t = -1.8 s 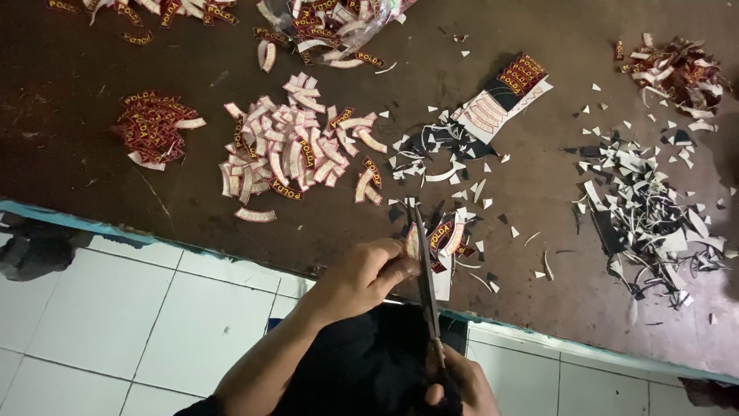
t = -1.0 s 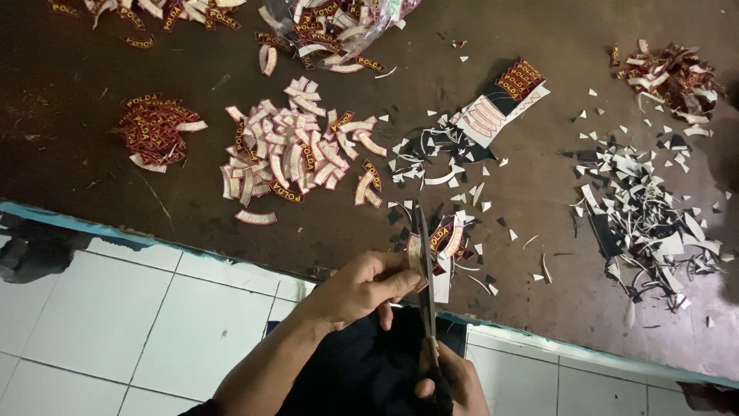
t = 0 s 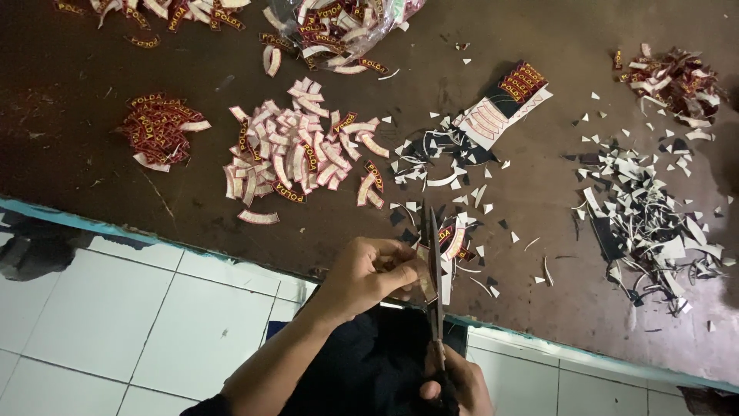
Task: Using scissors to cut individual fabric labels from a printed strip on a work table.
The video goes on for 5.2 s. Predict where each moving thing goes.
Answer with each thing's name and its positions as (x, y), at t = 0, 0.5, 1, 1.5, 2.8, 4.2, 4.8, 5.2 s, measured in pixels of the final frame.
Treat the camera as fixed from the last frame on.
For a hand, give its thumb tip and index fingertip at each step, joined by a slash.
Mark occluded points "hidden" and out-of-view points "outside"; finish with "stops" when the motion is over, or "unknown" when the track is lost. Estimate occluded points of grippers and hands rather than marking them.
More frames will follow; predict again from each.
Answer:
large black-handled scissors: (435, 305) (439, 304) (440, 300) (462, 305) (455, 323) (443, 309) (444, 306) (462, 306)
curved fabric label: (426, 273) (433, 282) (430, 276) (339, 176) (344, 191) stops
curved fabric label: (446, 232) (446, 232) (446, 232) (446, 232) (441, 236) (423, 257) (421, 262) (408, 247)
left hand: (424, 271)/(427, 273) (429, 275)/(437, 271) (427, 272)/(429, 275) (348, 179)/(346, 163) (431, 241)/(432, 215) (430, 261)/(433, 257) (436, 256)/(440, 264) (408, 235)/(405, 233)
right hand: (421, 377)/(437, 381) (427, 378)/(437, 375) (423, 363)/(442, 376) (441, 355)/(441, 365) (453, 381)/(432, 383) (442, 379)/(442, 386) (428, 365)/(442, 383) (451, 371)/(442, 378)

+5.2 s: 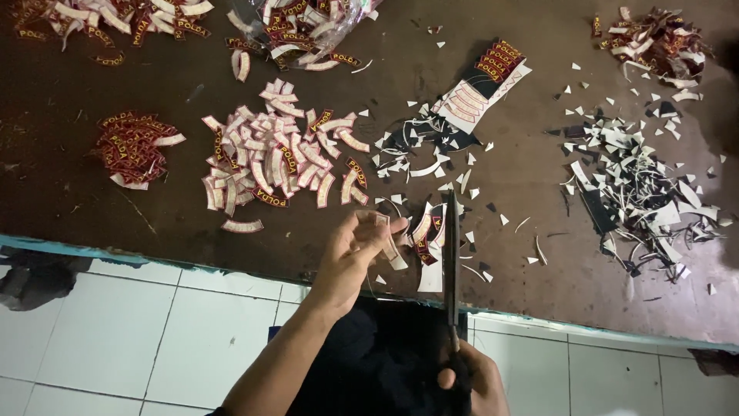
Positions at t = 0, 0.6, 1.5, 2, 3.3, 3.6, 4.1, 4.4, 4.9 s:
large black-handled scissors: (453, 295) (427, 308) (422, 303) (422, 302) (434, 307) (416, 304) stops
curved fabric label: (389, 242) (374, 221) (376, 234) (380, 236) (375, 219) (389, 228) (395, 235) stops
left hand: (387, 229)/(385, 227) (381, 233)/(367, 219) (391, 246)/(402, 252) (392, 248)/(401, 253) (382, 230)/(387, 226) (392, 247)/(377, 213) (397, 255)/(385, 226) stops
right hand: (444, 362)/(439, 369) (428, 376)/(428, 381) (415, 364)/(424, 372) (426, 373)/(426, 376) (428, 352)/(421, 349) (427, 370)/(419, 357) (428, 373)/(422, 380) (431, 377)/(427, 380) (423, 373)/(426, 374)

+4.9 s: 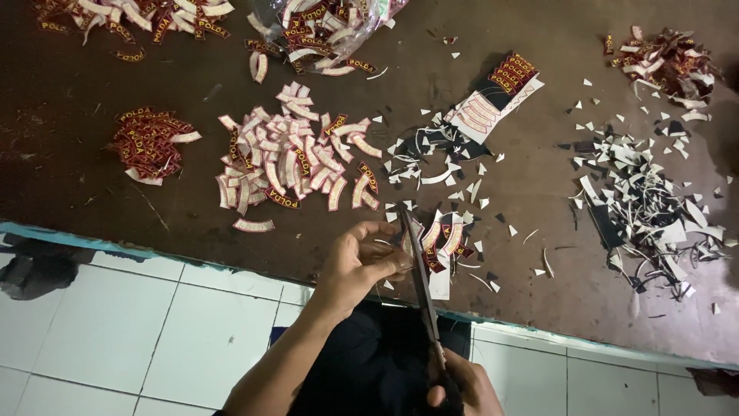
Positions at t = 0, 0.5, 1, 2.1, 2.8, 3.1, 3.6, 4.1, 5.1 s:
large black-handled scissors: (426, 309) (431, 306) (433, 307) (439, 310) (441, 307) (442, 303) (477, 305) (468, 315) (462, 327)
curved fabric label: (409, 242) (416, 246) (422, 254) (431, 281) (431, 283) (429, 277) (332, 188) hidden hidden
curved fabric label: (358, 191) (358, 191) (358, 191) (358, 191) (358, 191) (358, 191) (358, 191) (374, 194) (414, 201)
left hand: (408, 259)/(401, 238) (417, 266)/(406, 242) (422, 273)/(414, 250) (419, 270)/(424, 261) (421, 265)/(428, 263) (417, 263)/(426, 257) (315, 189)/(311, 176) (391, 212)/(362, 173) (418, 204)/(417, 206)
right hand: (432, 381)/(433, 383) (434, 377)/(432, 374) (432, 379)/(431, 375) (434, 390)/(439, 379) (423, 378)/(443, 381) (416, 365)/(433, 368) (451, 359)/(450, 359) (449, 365)/(446, 368) (452, 379)/(440, 381)

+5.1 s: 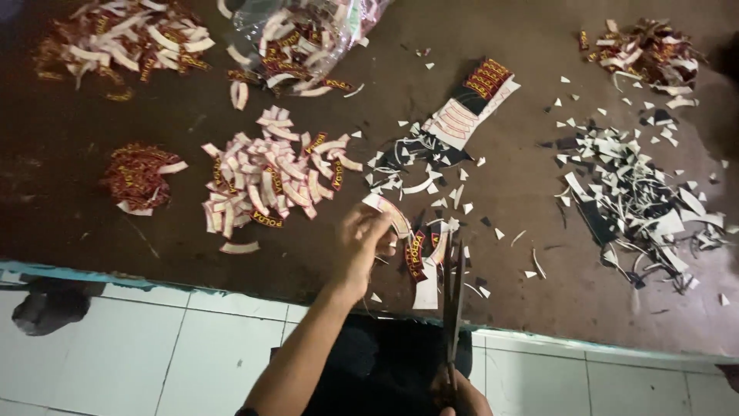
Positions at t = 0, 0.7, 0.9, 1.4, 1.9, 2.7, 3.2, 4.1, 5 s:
large black-handled scissors: (450, 336) (431, 323) (437, 321) (442, 333) (428, 336) (444, 328) (419, 329) stops
curved fabric label: (389, 213) (377, 264) (382, 272) (366, 298) (365, 300) (371, 257) (381, 261) stops
left hand: (388, 215)/(389, 218) (385, 265)/(378, 234) (391, 282)/(394, 255) (378, 288)/(392, 288) (383, 286)/(392, 281) (361, 258)/(360, 251) (388, 272)/(376, 248) (394, 284)/(389, 256) (394, 286)/(391, 275)
right hand: (440, 391)/(432, 393) (422, 391)/(423, 391) (432, 391)/(427, 391) (433, 394)/(425, 383) (424, 405)/(424, 407) (431, 402)/(421, 369) (423, 404)/(423, 410) (427, 408)/(424, 409) (419, 413)/(427, 411)

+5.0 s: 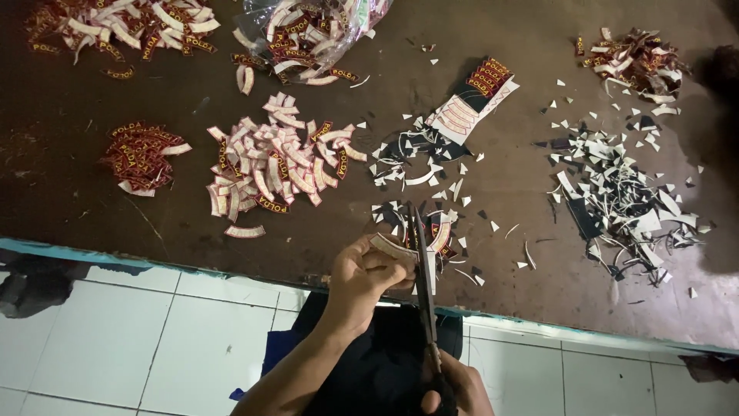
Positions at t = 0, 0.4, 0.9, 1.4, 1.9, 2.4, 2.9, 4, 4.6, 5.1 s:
curved fabric label: (394, 250) (388, 247) (370, 229) (400, 233) (403, 236) (401, 236) (400, 237) (404, 251) (409, 263) (416, 273)
left hand: (407, 269)/(404, 259) (406, 259)/(403, 250) (377, 240)/(388, 232) (398, 259)/(395, 243) (400, 262)/(394, 243) (397, 265)/(397, 252) (398, 264)/(400, 249) (400, 262)/(403, 253) (408, 263)/(415, 262) (413, 271)/(422, 274)

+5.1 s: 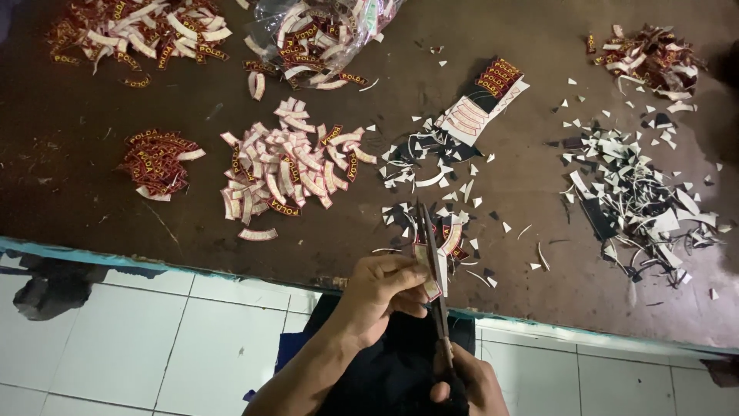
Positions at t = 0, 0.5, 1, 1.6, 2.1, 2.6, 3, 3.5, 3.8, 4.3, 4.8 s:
large black-handled scissors: (439, 306) (440, 305) (440, 300) (467, 307) (465, 311) (460, 305) (450, 306) (450, 299) (449, 302) (453, 301) (467, 292)
curved fabric label: (429, 241) (429, 241) (429, 241) (429, 241) (436, 221) (427, 211) (433, 248) (425, 273) (425, 277) (424, 275) (404, 225)
left hand: (424, 273)/(434, 276) (416, 266)/(425, 261) (403, 256)/(413, 258) (437, 238)/(415, 225) (429, 223)/(431, 223) (424, 216)/(424, 216) (434, 251)/(439, 240) (437, 262)/(442, 266) (433, 267)/(439, 268) (434, 266)/(444, 256) (401, 232)/(400, 206)
right hand: (432, 379)/(447, 380) (438, 379)/(448, 379) (427, 366)/(446, 376) (447, 362)/(453, 376) (444, 358)/(453, 377) (440, 361)/(447, 371) (451, 377)/(441, 371) (443, 367)/(438, 356) (444, 363)/(440, 360) (442, 365)/(445, 376) (451, 349)/(458, 368)

